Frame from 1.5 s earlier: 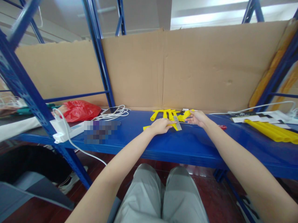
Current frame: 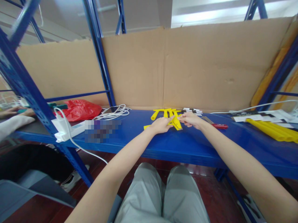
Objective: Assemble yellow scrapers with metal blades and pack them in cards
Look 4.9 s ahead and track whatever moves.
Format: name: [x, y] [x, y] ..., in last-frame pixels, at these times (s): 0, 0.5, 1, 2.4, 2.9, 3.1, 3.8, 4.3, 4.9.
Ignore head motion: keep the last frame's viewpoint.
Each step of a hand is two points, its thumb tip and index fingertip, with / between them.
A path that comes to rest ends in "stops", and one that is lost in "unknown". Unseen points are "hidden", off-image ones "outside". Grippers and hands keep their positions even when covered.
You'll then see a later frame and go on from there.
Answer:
left hand: [171, 126]/[174, 116] [172, 126]/[175, 117] [172, 124]/[175, 119] [174, 126]/[179, 121] [174, 125]/[180, 122] [173, 125]/[180, 122] [172, 126]/[182, 123] [172, 125]/[182, 122] [173, 125]/[180, 121]
right hand: [175, 120]/[182, 121] [174, 120]/[182, 121] [175, 118]/[182, 119] [198, 119]/[193, 119] [201, 121]/[193, 120] [201, 121]/[193, 120] [194, 121]/[194, 123] [183, 113]/[184, 114] [183, 110]/[184, 111]

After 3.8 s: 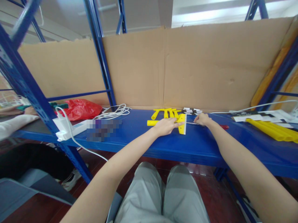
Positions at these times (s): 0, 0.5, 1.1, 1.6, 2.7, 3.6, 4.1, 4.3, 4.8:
small metal screw: hidden [185, 111] [184, 111] [182, 115] [180, 118] hidden hidden hidden hidden
left hand: [173, 125]/[182, 123] [172, 125]/[182, 122] [174, 125]/[181, 121] [174, 125]/[180, 121] [173, 126]/[181, 122] [171, 125]/[180, 122] [171, 124]/[177, 119] [172, 124]/[178, 117] [171, 123]/[177, 116]
right hand: [194, 121]/[194, 122] [184, 112]/[184, 114] [183, 109]/[184, 111] [181, 115]/[183, 117] [181, 117]/[180, 118] [179, 117]/[178, 110] [178, 122]/[180, 122] stops

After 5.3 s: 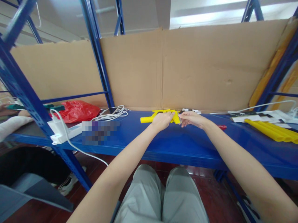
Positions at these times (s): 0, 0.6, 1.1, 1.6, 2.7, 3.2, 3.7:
yellow scraper with metal blade: [161, 119] [163, 121] hidden hidden [163, 130] stops
yellow blade clamp plate: [176, 118] [169, 108] hidden hidden [170, 119] stops
small metal screw: hidden hidden hidden hidden hidden [194, 120] [180, 111]
left hand: [168, 118]/[174, 113] [171, 112]/[171, 112] unknown
right hand: [178, 116]/[181, 119] [201, 120]/[199, 121] [201, 121]/[199, 122] [199, 121]/[200, 122] [199, 121]/[198, 120] [194, 119]/[196, 122] [179, 111]/[179, 112]

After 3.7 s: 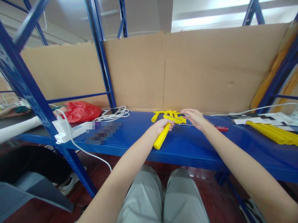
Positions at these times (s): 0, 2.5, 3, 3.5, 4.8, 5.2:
red-handled screwdriver: [210, 128] [210, 128] [210, 128] [210, 128] [209, 127] [208, 117]
small metal screw: [182, 112] [176, 120] hidden hidden hidden hidden
right hand: [181, 111]/[181, 113] [175, 121]/[175, 118] [195, 105]/[192, 103] [216, 124]/[217, 126] [208, 129]/[210, 128] [209, 120]/[213, 118]

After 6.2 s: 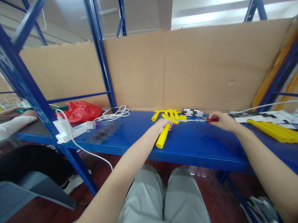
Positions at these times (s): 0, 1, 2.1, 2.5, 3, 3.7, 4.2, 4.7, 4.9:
yellow scraper with metal blade: [164, 130] [165, 130] [162, 129] [154, 123] [153, 124] stops
yellow blade clamp plate: [170, 119] [170, 119] [166, 115] [160, 111] [158, 114] stops
red-handled screwdriver: [204, 120] [204, 121] [196, 118] [187, 114] [184, 122] stops
left hand: [172, 123]/[173, 122] [173, 124]/[173, 122] [169, 121]/[170, 120] [160, 117]/[162, 117] [158, 120]/[160, 121] stops
right hand: [207, 122]/[210, 120] [206, 122]/[209, 121] [206, 117]/[205, 118] [193, 116]/[192, 117] [189, 124]/[190, 124] [187, 125]/[187, 123] [185, 124]/[187, 123] [186, 124]/[187, 123] [187, 124]/[187, 121]

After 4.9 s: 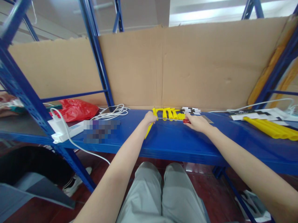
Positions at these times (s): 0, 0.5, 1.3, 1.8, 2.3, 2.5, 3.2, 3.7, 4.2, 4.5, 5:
right hand: [185, 122]/[185, 119] [184, 124]/[185, 122] [185, 124]/[186, 123] stops

